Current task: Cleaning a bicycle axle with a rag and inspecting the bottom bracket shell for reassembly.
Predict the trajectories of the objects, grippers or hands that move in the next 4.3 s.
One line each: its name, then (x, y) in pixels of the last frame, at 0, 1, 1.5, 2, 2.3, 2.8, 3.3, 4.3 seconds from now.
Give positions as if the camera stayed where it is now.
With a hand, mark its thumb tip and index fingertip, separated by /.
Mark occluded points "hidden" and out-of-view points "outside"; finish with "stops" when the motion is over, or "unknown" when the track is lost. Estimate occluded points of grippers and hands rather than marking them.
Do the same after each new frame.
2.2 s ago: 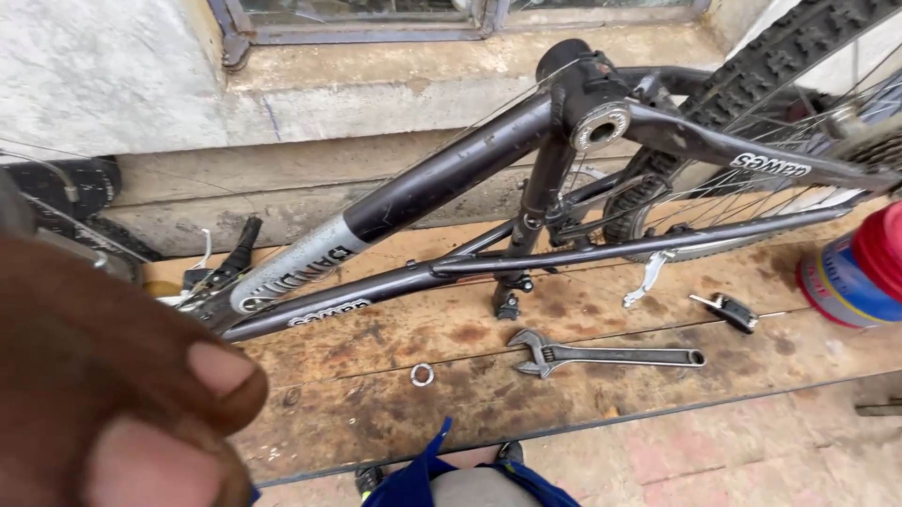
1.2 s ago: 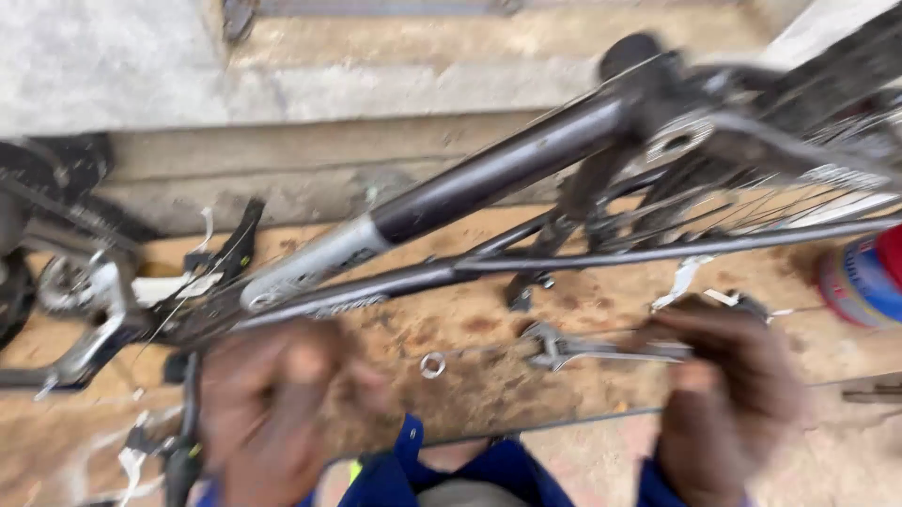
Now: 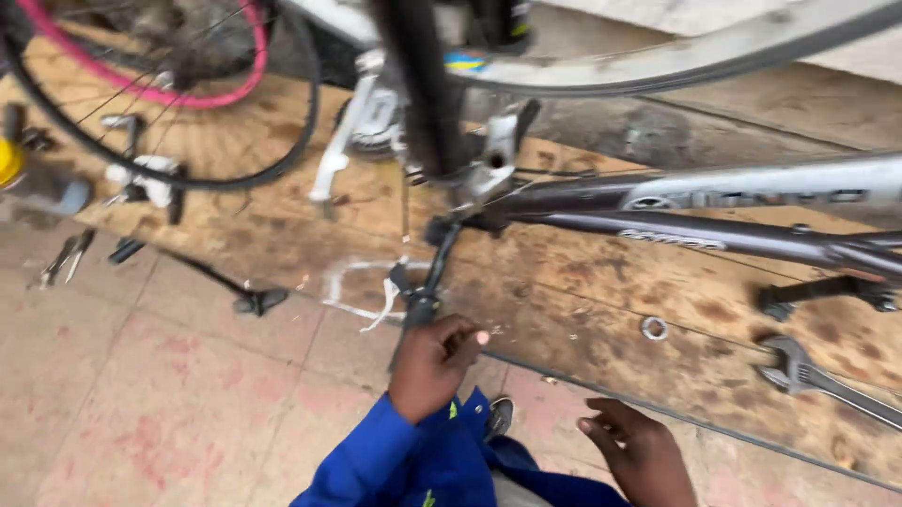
small round metal bearing cup: (137, 192) (137, 192) (139, 197) (107, 189) (88, 185) (94, 197) (129, 215) hidden
left hand: (483, 340)/(474, 355) (198, 240)/(201, 240) (140, 211)/(140, 187) (129, 202)/(104, 175) (110, 199)/(83, 173) (106, 220)/(109, 193) (123, 201)/(135, 224) (200, 225)/(178, 222)
right hand: (586, 428)/(590, 412) (427, 396)/(444, 396) unknown

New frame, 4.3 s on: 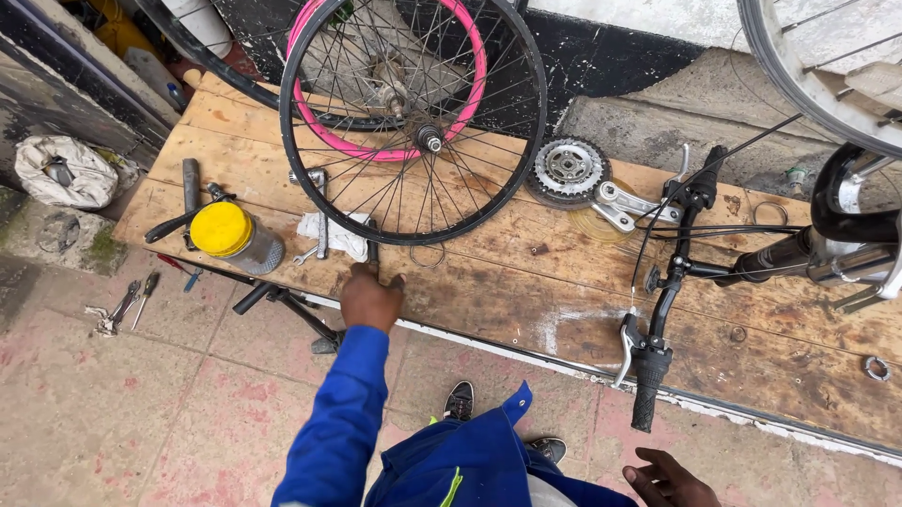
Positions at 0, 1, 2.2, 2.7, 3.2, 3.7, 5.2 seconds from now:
dark steel bottom bracket axle: (372, 249) (578, 357) outside outside outside outside outside
small round metal bearing cup: hidden (530, 393) outside outside outside outside hidden
left hand: (403, 277)/(376, 274) (553, 383)/(544, 388) outside outside outside outside unknown
right hand: (626, 466)/(634, 452) (677, 471)/(671, 449) outside outside outside outside outside

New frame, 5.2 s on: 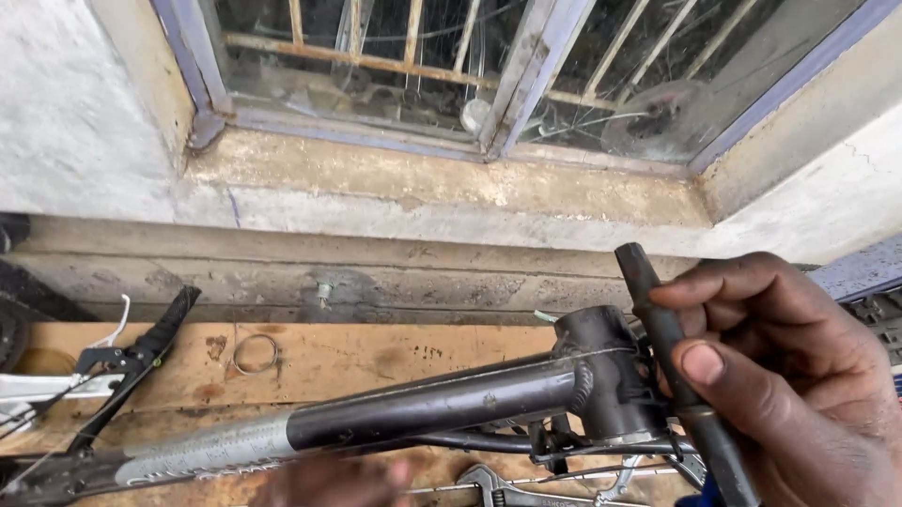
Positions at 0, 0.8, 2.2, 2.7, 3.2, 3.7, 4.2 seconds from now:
dark steel bottom bracket axle: (682, 373) (669, 353) (678, 360) (684, 361) (681, 358) (678, 358) (669, 356)
right hand: (692, 355)/(671, 303) (753, 366)/(696, 302) (799, 359)/(772, 382) (783, 345)/(803, 453) (767, 349)/(811, 453) (765, 356)/(797, 458) (751, 443)/(748, 357)

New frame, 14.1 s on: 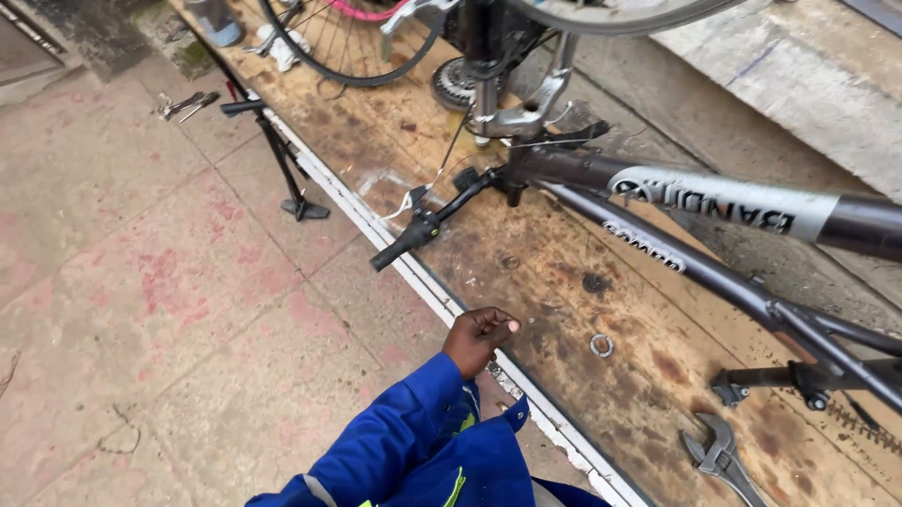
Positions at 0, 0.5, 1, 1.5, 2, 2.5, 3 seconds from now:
dark steel bottom bracket axle: hidden hidden (574, 370) (211, 298) (41, 150) outside outside
left hand: (511, 323)/(515, 326) (390, 361)/(392, 364) (302, 362)/(306, 366) (84, 313)/(97, 314) (29, 141)/(32, 145) outside/(2, 49) (104, 36)/(108, 41)

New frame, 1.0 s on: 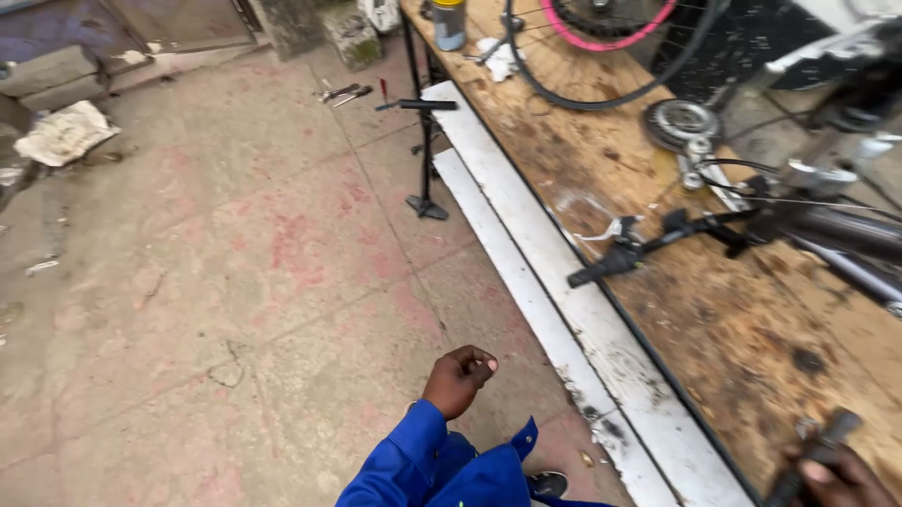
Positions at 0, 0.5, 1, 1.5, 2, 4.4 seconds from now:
dark steel bottom bracket axle: (813, 455) (449, 282) (314, 119) outside (374, 4) hidden
left hand: (492, 362)/(491, 367) (334, 266)/(339, 270) (309, 109)/(308, 113) (271, 19)/(273, 29) (319, 29)/(320, 34) unknown
right hand: (766, 447)/(757, 432) (444, 288)/(446, 289) (305, 121)/(319, 121) outside (366, 2)/(370, 1) unknown

